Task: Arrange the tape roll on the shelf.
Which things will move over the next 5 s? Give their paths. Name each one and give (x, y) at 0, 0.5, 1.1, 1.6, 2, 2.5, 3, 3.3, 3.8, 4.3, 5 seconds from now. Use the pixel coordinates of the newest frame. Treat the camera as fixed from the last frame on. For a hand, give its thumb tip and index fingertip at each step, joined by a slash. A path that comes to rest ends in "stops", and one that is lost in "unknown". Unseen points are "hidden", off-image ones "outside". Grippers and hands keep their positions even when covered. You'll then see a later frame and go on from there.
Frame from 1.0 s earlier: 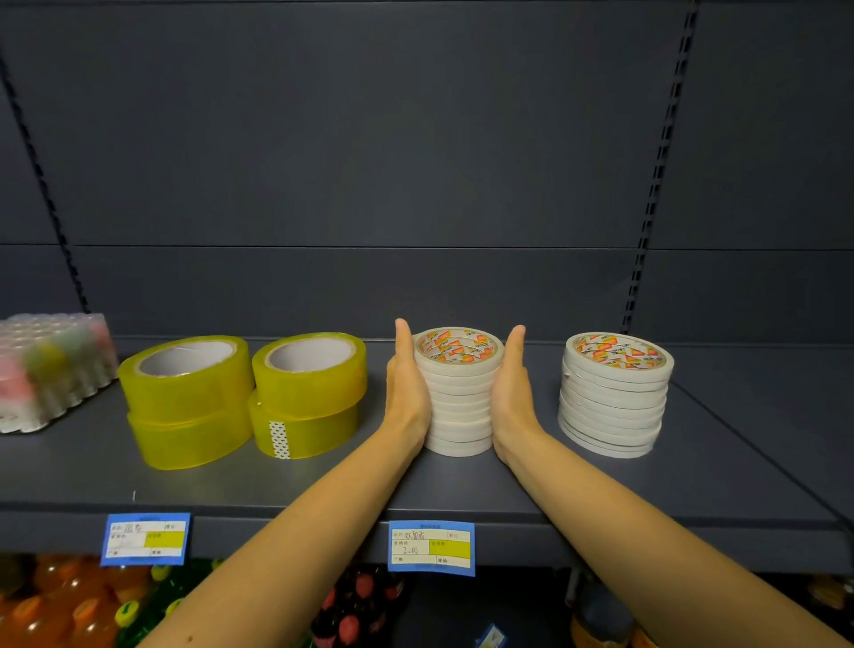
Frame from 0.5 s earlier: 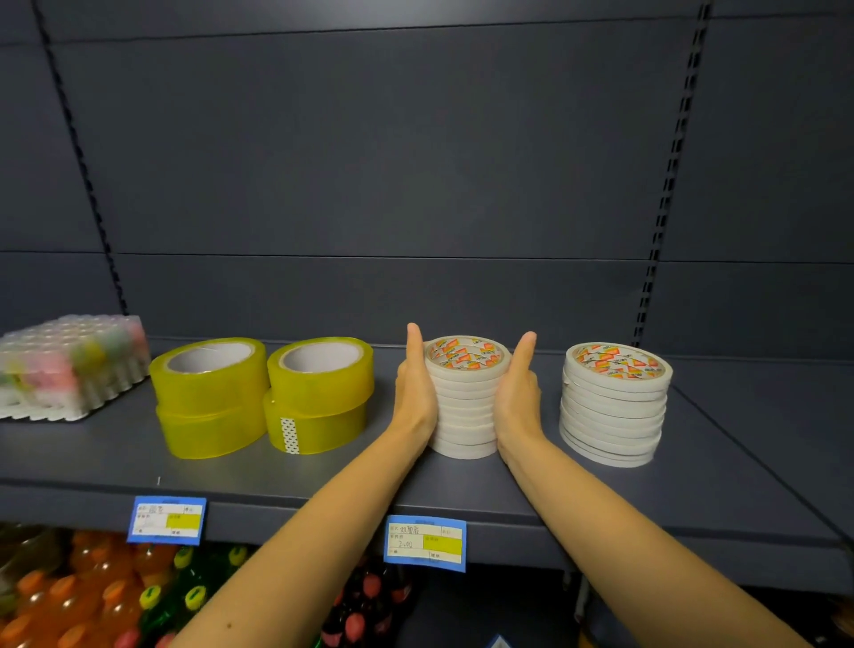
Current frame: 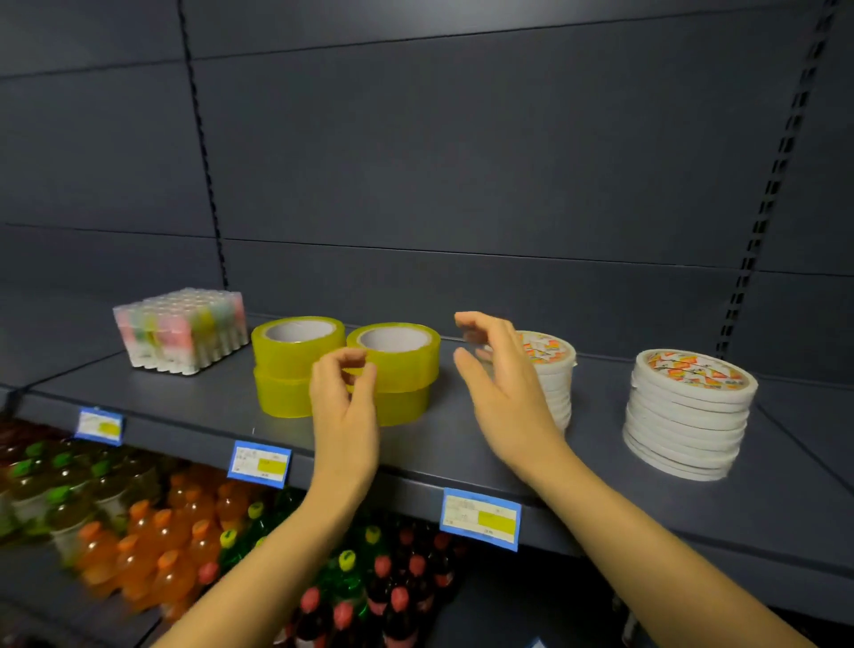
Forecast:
stack of two yellow tape rolls: (296, 365) (296, 365) (296, 365) (296, 365) (296, 365) (293, 361) (320, 365) (319, 365) (280, 358) stops
pack of colorful glue sticks: (181, 330) (181, 330) (181, 330) (181, 330) (181, 330) (181, 330) (181, 330) (181, 330) (181, 330) (202, 334) (207, 344)
left hand: (372, 357)/(371, 352) (340, 344)/(362, 355) (352, 311)/(388, 336) (352, 321)/(384, 336) (354, 314)/(383, 328) (240, 299)/(273, 315) (265, 306)/(305, 326) (273, 308)/(308, 328) (140, 276)/(160, 278) (136, 296)/(169, 310) (139, 303)/(193, 315)
right hand: (457, 348)/(450, 315) (444, 320)/(437, 341) (450, 322)/(438, 345) (454, 333)/(444, 351) (447, 319)/(435, 308) (316, 315)/(330, 302) (352, 322)/(352, 339) (358, 323)/(373, 339) (244, 292)/(273, 272) (193, 306)/(185, 320) (186, 313)/(157, 329)

